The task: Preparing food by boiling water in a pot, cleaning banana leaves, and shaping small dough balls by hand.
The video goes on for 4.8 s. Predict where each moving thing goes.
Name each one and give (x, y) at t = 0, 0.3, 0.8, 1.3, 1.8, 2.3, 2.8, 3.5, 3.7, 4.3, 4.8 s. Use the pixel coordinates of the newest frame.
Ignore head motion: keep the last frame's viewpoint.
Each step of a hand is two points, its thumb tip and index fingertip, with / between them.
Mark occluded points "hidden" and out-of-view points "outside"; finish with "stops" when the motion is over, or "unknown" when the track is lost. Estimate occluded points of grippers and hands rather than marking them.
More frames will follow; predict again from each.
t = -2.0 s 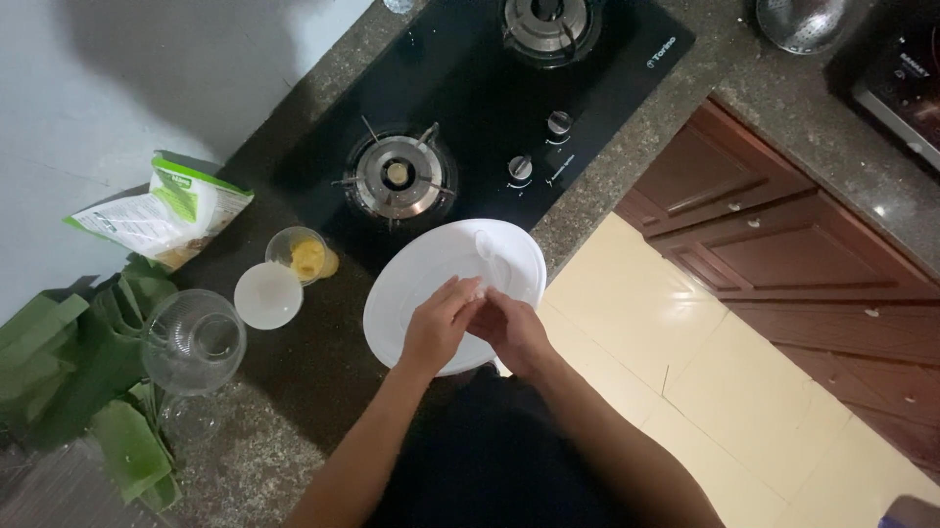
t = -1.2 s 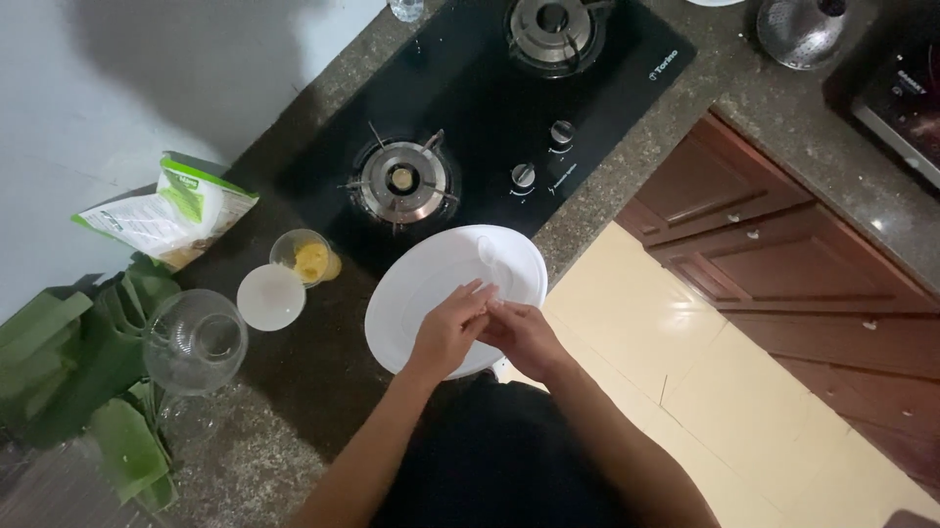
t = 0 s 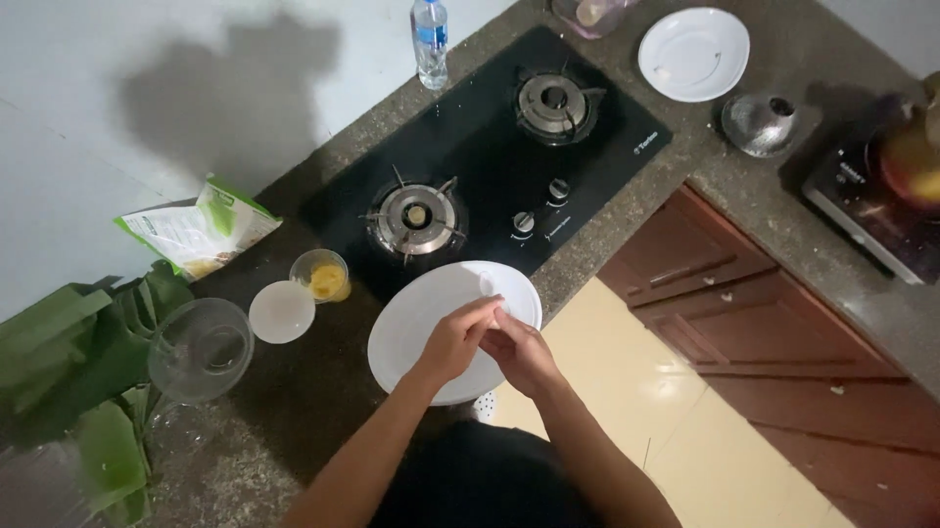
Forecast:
left hand: (493, 319)/(503, 301) (491, 320)/(496, 290) (444, 300)/(468, 310) (463, 299)/(477, 333) (504, 319)/(498, 295) (466, 335)/(466, 311) (417, 311)/(450, 322) (493, 341)/(493, 310) (466, 328)/(472, 303) (452, 325)/(450, 322) (453, 298)/(469, 303)
right hand: (491, 299)/(479, 314) (491, 305)/(481, 310) (461, 337)/(451, 318) (500, 318)/(488, 304) (507, 297)/(477, 298) (502, 299)/(483, 339) (463, 337)/(455, 317) (503, 304)/(468, 309) (497, 301)/(485, 333) (439, 343)/(424, 333) (470, 323)/(450, 309)

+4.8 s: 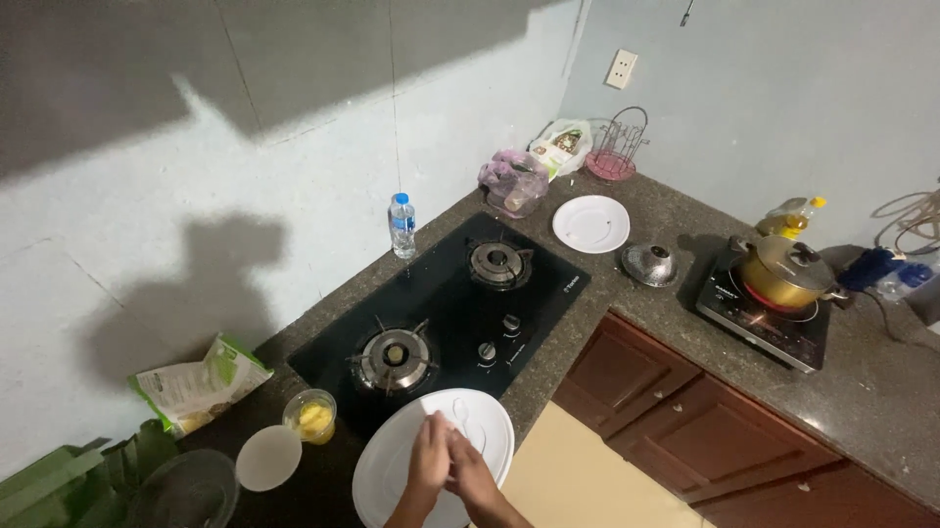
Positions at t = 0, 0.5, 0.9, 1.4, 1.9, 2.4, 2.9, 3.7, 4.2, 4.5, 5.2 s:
left hand: (437, 413)/(451, 420) (462, 440)/(460, 414) (442, 411)/(446, 412) (441, 409)/(454, 432) (473, 436)/(475, 416) (454, 424)/(467, 421) (441, 425)/(449, 418) (435, 414)/(449, 442) (466, 427)/(459, 406) (434, 429)/(443, 411) (427, 426)/(449, 426)
right hand: (454, 428)/(435, 422) (479, 410)/(464, 439) (430, 432)/(428, 433) (461, 426)/(457, 406) (477, 414)/(452, 417) (465, 420)/(447, 423) (450, 447)/(444, 424) (467, 426)/(456, 419) (475, 411)/(457, 408) (476, 405)/(472, 433) (438, 412)/(429, 430)

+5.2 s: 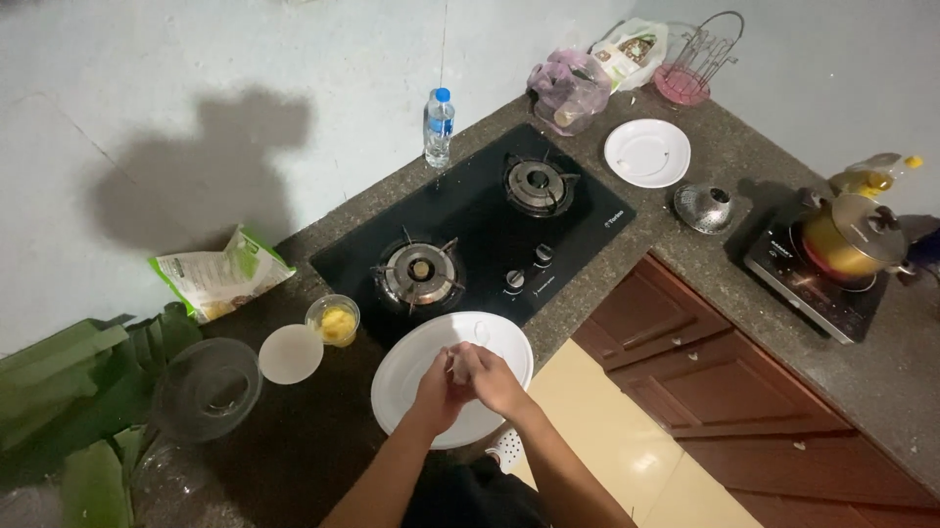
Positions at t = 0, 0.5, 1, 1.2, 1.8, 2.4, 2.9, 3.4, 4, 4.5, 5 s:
small white dough ball: (460, 367) (444, 364) (473, 346) (478, 350) (474, 353) (478, 354) (479, 352) (473, 354) (476, 358) stops
left hand: (449, 347)/(471, 350) (443, 347)/(445, 365) (471, 342)/(481, 344) (476, 342)/(471, 350) (448, 335)/(466, 362) (452, 341)/(472, 359) (444, 332)/(483, 345) (454, 339)/(476, 342) (476, 346)/(477, 351) (477, 347)/(485, 361) (481, 350)/(484, 357)
right hand: (464, 338)/(451, 352) (500, 336)/(480, 348) (473, 355)/(477, 341) (472, 363)/(480, 338) (474, 367)/(473, 339) (476, 368)/(482, 343) (477, 365)/(481, 340) (467, 368)/(478, 341) (474, 375)/(479, 341) (465, 380)/(479, 363) (476, 366)/(478, 352)

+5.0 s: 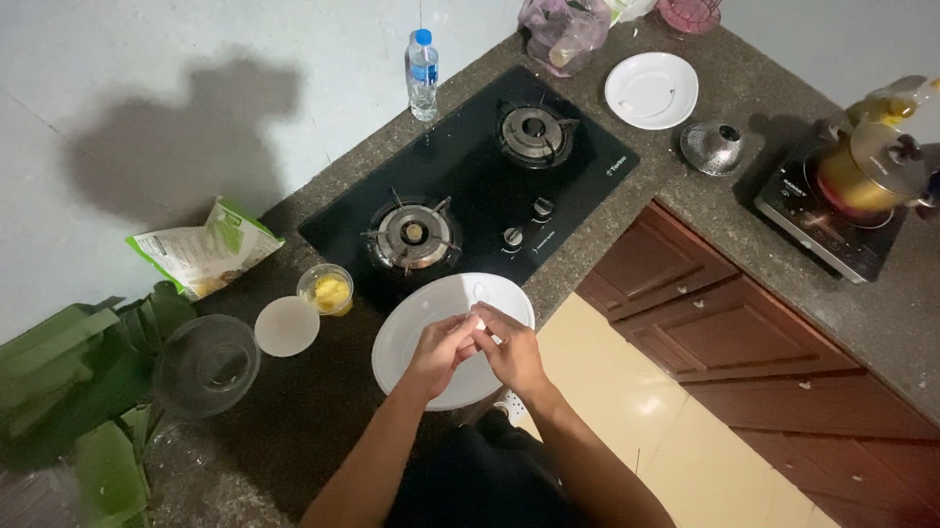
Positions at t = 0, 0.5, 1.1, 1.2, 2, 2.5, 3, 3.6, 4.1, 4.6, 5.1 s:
right hand: (474, 332)/(475, 318) (469, 334)/(471, 313) (481, 318)/(472, 298) (481, 322)/(476, 298) (481, 322)/(477, 310) (470, 345)/(476, 307) (467, 341)/(472, 306) (465, 336)/(463, 321) (468, 349)/(469, 307) (468, 356)/(466, 316) (466, 346)/(466, 317)

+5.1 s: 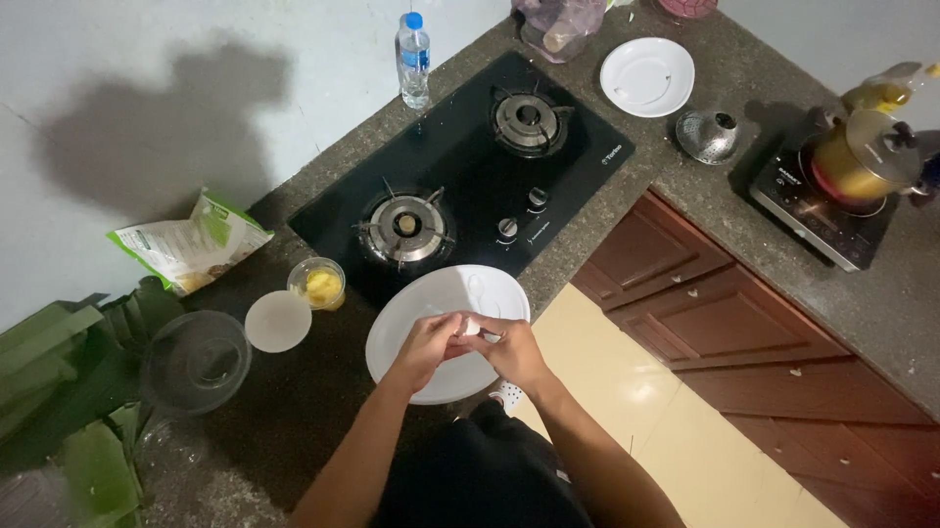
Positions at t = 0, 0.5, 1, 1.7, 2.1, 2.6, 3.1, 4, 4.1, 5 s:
right hand: (461, 340)/(460, 311) (461, 329)/(458, 316) (461, 340)/(462, 303) (458, 341)/(482, 298) (464, 333)/(473, 305) (465, 328)/(469, 306) (459, 328)/(462, 309) stops

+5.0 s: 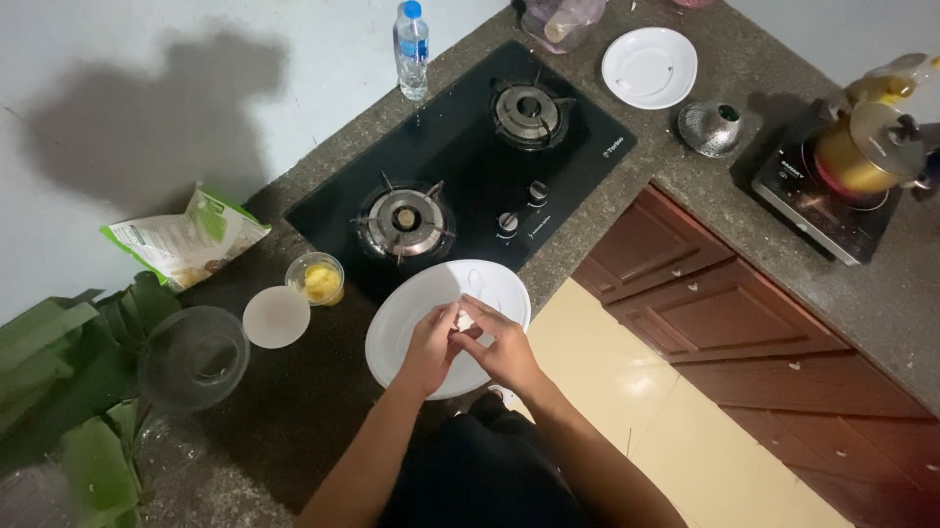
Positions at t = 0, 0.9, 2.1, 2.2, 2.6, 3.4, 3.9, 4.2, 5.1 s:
left hand: (455, 298)/(468, 315) (464, 305)/(459, 323) (453, 305)/(480, 321) (454, 304)/(481, 320) (451, 303)/(479, 319) (436, 292)/(442, 328) (454, 297)/(465, 316) (452, 297)/(459, 313) (437, 291)/(438, 325)
right hand: (452, 337)/(459, 305) (460, 323)/(461, 303) (456, 335)/(465, 306) (455, 334)/(460, 308) (451, 332)/(451, 318) (459, 333)/(462, 308) (480, 319)/(474, 306) (492, 315)/(482, 307) (491, 319)/(480, 320)

